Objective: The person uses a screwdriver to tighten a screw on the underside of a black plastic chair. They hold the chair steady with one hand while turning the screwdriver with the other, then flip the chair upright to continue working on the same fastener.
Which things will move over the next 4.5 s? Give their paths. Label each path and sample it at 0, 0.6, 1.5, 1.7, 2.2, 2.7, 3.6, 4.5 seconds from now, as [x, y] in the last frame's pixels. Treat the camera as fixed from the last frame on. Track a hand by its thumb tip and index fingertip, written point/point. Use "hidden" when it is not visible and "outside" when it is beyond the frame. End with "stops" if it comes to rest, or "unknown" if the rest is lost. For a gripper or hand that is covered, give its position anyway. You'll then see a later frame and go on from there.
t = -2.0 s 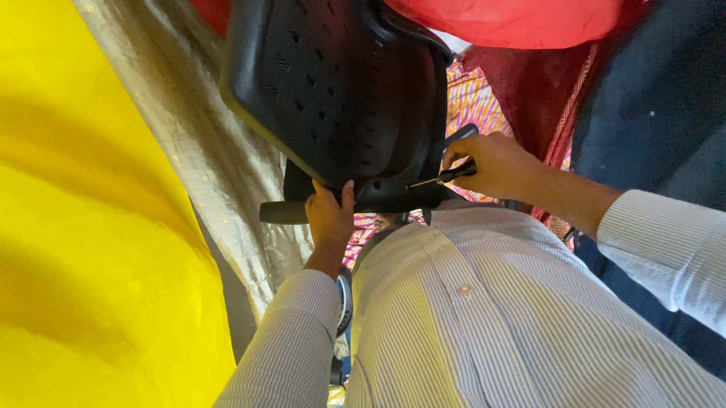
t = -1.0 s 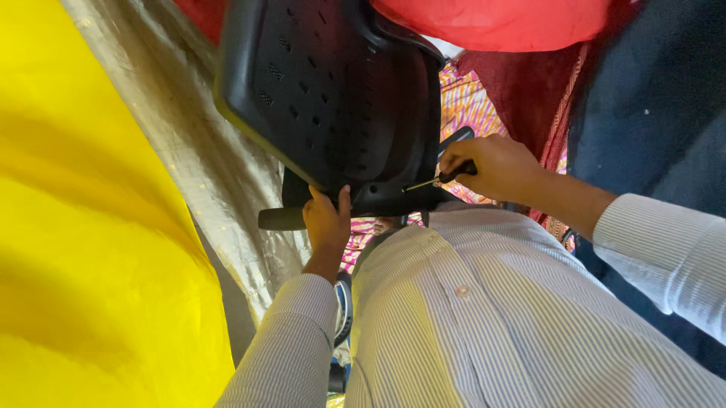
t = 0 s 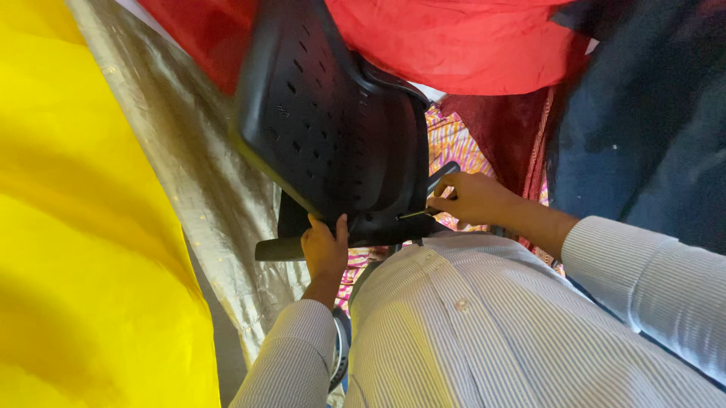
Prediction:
left hand: [346, 216]/[311, 215] [348, 217]/[314, 216] [349, 219]/[319, 218] [347, 220]/[323, 222] [346, 219]/[321, 221] [346, 218]/[323, 220] [349, 222]/[324, 223] [342, 217]/[319, 220]
right hand: [433, 202]/[438, 196] [436, 213]/[440, 199] [441, 215]/[440, 207] [441, 219]/[437, 203] [443, 216]/[439, 203] [442, 211]/[435, 206] [438, 223]/[436, 201] [442, 201]/[438, 200]

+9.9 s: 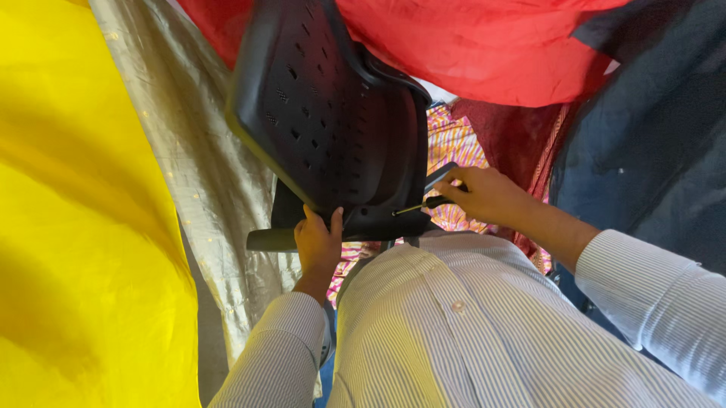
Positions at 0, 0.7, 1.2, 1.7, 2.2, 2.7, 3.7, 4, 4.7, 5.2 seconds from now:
black-handled screwdriver: [431, 203] [431, 204] [433, 207] [436, 210] [433, 215] [426, 209] stops
black plastic office chair: [340, 130] [340, 132] [343, 134] [344, 137] [341, 142] [328, 136] [319, 128] stops
left hand: [341, 212]/[306, 207] [342, 210]/[311, 206] [346, 214]/[309, 208] [348, 215]/[315, 213] [344, 216]/[318, 218] [334, 212]/[310, 216] [327, 211]/[304, 213] stops
right hand: [440, 192]/[444, 189] [441, 203]/[438, 191] [444, 204]/[440, 193] [443, 198]/[444, 197] [442, 207]/[441, 203] [438, 211]/[433, 205] [426, 205]/[423, 205] [431, 217]/[424, 206] [431, 215]/[425, 205] [433, 209]/[431, 209]

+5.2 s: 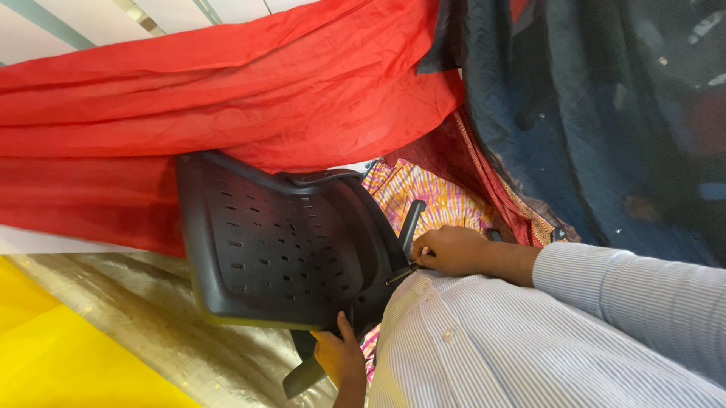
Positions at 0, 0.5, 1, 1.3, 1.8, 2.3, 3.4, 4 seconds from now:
black-handled screwdriver: [411, 269] [416, 264] [419, 258] stops
black plastic office chair: [296, 253] [301, 248] [302, 242] stops
left hand: [342, 312]/[324, 325] [345, 308]/[330, 319] [347, 301]/[333, 314] stops
right hand: [419, 263]/[419, 260] [427, 261]/[423, 255] [435, 259]/[425, 250] [428, 255]/[424, 248] [437, 257]/[427, 250] [436, 254]/[429, 246] [430, 254]/[423, 249] [425, 253]/[424, 245]

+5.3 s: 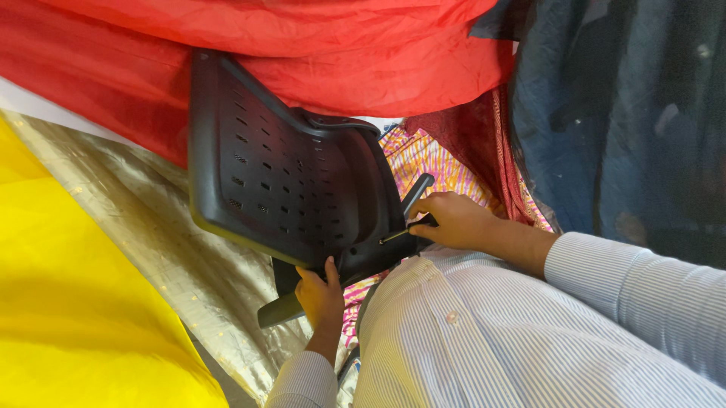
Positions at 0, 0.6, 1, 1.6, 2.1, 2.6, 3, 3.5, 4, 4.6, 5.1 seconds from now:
black-handled screwdriver: [410, 230] [410, 229] [411, 230] [414, 229] [412, 228] [405, 229] [412, 231] [405, 212] [378, 221] stops
right hand: [415, 232]/[413, 221] [421, 236]/[411, 223] [426, 233]/[413, 226] [428, 232]/[416, 218] [422, 222]/[414, 216] [418, 233]/[405, 218] [421, 233]/[417, 223] [409, 230]/[431, 228] [385, 243]/[395, 238] [382, 247]/[397, 243] [379, 246]/[395, 249]

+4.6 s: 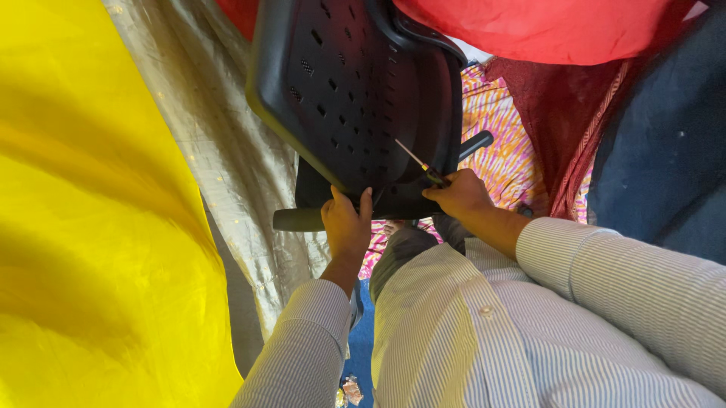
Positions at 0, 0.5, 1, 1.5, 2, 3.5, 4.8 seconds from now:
black-handled screwdriver: [427, 169] [430, 171] [424, 176] [439, 172] [439, 175] [450, 179] [438, 181]
black plastic office chair: [363, 107] [363, 108] [361, 106] [365, 101] [368, 107] [377, 114] [375, 112]
left hand: [371, 192]/[342, 190] [369, 194]/[347, 196] [369, 194]/[348, 194] [374, 191]/[349, 188] [377, 195]/[353, 189] [383, 202]/[362, 199] [382, 201]/[361, 201]
right hand: [424, 194]/[439, 196] [421, 192]/[435, 201] [424, 202]/[434, 201] [426, 195]/[435, 200] [425, 201]/[433, 206] [439, 202]/[448, 211] [436, 203]/[447, 210]

